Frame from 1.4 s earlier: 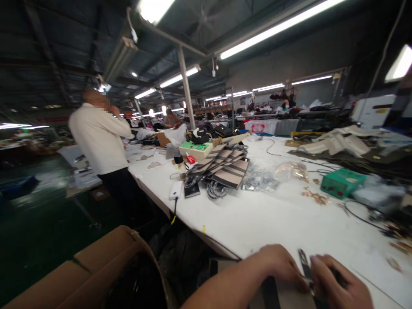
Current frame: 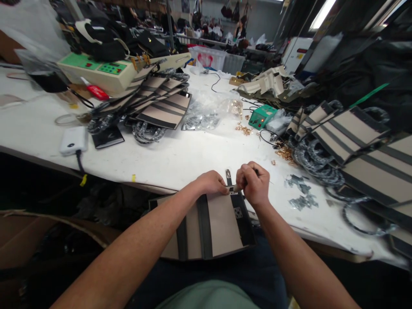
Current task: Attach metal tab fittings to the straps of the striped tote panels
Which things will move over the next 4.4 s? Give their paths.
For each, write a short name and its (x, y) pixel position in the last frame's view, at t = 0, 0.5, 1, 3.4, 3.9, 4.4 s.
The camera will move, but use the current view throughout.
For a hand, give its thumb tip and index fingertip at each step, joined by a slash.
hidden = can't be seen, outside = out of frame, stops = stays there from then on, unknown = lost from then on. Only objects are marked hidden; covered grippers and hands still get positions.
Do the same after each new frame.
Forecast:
beige and black striped tote panel: (203, 225) (194, 209) (183, 217) hidden hidden (197, 220)
dark-handled metal hand tool: (247, 179) (240, 182) (242, 185) (246, 183) (247, 182) (258, 200)
left hand: (227, 192)/(222, 190) (226, 200)/(220, 192) (228, 213)/(223, 197) unknown
right hand: (242, 163)/(246, 178) (231, 176)/(234, 192) (228, 178)/(233, 192) (234, 176)/(238, 193) (234, 176)/(238, 191) (268, 178)/(270, 192)

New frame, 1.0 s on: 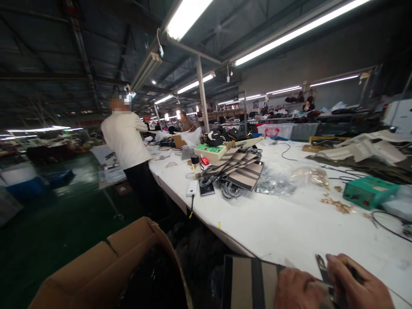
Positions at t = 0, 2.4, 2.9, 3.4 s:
beige and black striped tote panel: (267, 288) hidden hidden (287, 300)
dark-handled metal hand tool: (353, 275) (359, 273) (362, 275) outside
right hand: (326, 255)/(340, 282) (334, 254)/(348, 285) (336, 256)/(350, 286) (402, 277)/outside

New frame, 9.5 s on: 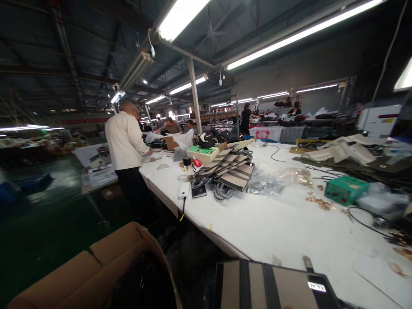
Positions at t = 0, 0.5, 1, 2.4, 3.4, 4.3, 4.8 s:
dark-handled metal hand tool: hidden hidden hidden (351, 299) (300, 262) (349, 292) (342, 300)

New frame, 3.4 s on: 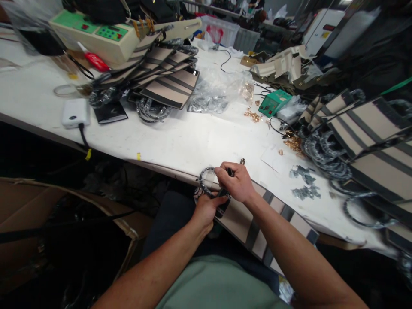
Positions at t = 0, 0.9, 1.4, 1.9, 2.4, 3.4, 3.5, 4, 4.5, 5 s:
beige and black striped tote panel: (261, 221) (267, 226) (266, 230) (264, 230) (264, 222) (266, 226) (264, 226) (266, 223) (260, 212) (263, 234)
dark-handled metal hand tool: (229, 175) (259, 185) (248, 185) (260, 200) (274, 218) (293, 192) (294, 190) (294, 194) (309, 208) (270, 209)
small metal tab plate: hidden hidden hidden hidden hidden hidden (298, 171) (289, 173) (290, 172) (235, 174)
left hand: (230, 199)/(228, 197) (231, 200)/(230, 198) (226, 200)/(223, 196) (234, 196)/(239, 179) stops
right hand: (216, 170)/(223, 184) (248, 175)/(247, 190) (242, 184)/(240, 178) (245, 188)/(243, 182) (239, 199)/(241, 179) (287, 176)/(286, 173) (294, 175)/(292, 175) (292, 174)/(290, 175) (287, 170)/(282, 170) (242, 180)/(235, 179)

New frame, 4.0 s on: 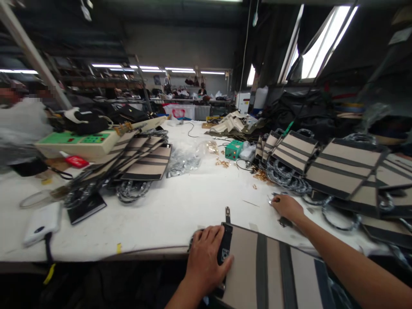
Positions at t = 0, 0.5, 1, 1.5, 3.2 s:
beige and black striped tote panel: (270, 270) (260, 259) (273, 288) (268, 277) (263, 276)
dark-handled metal hand tool: (285, 221) (300, 232) (267, 250) hidden hidden
small metal tab plate: (271, 202) (270, 202) (225, 225) stops
left hand: (229, 255)/(226, 228) (235, 263)/(226, 231) (231, 255)/(227, 228) (234, 262)/(226, 232) (229, 232)/(229, 228)
right hand: (273, 202)/(273, 204) (266, 201)/(263, 202) (232, 229)/(226, 229) (230, 231)/(227, 232) unknown

